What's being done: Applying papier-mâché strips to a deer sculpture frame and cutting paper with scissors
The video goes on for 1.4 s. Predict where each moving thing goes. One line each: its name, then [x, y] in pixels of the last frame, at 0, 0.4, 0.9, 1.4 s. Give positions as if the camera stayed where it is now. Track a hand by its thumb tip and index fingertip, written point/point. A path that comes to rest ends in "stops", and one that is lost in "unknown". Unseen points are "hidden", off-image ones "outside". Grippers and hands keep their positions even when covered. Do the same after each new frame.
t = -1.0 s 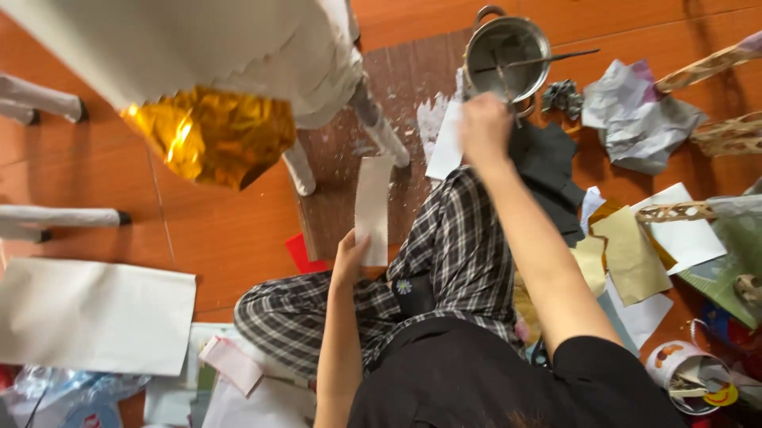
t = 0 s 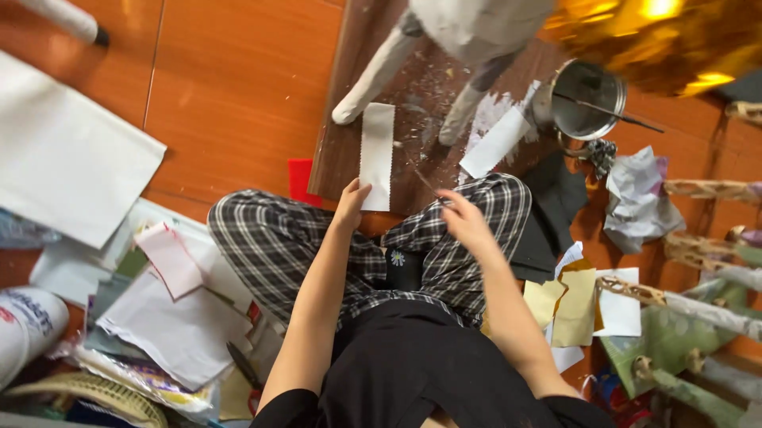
thin brown glue stick applicator: [429, 184] [400, 177] [410, 233] [404, 158]
right hand: [447, 210]/[439, 191] [411, 199]/[404, 182] [423, 256]/[414, 245] [422, 199]/[415, 171]

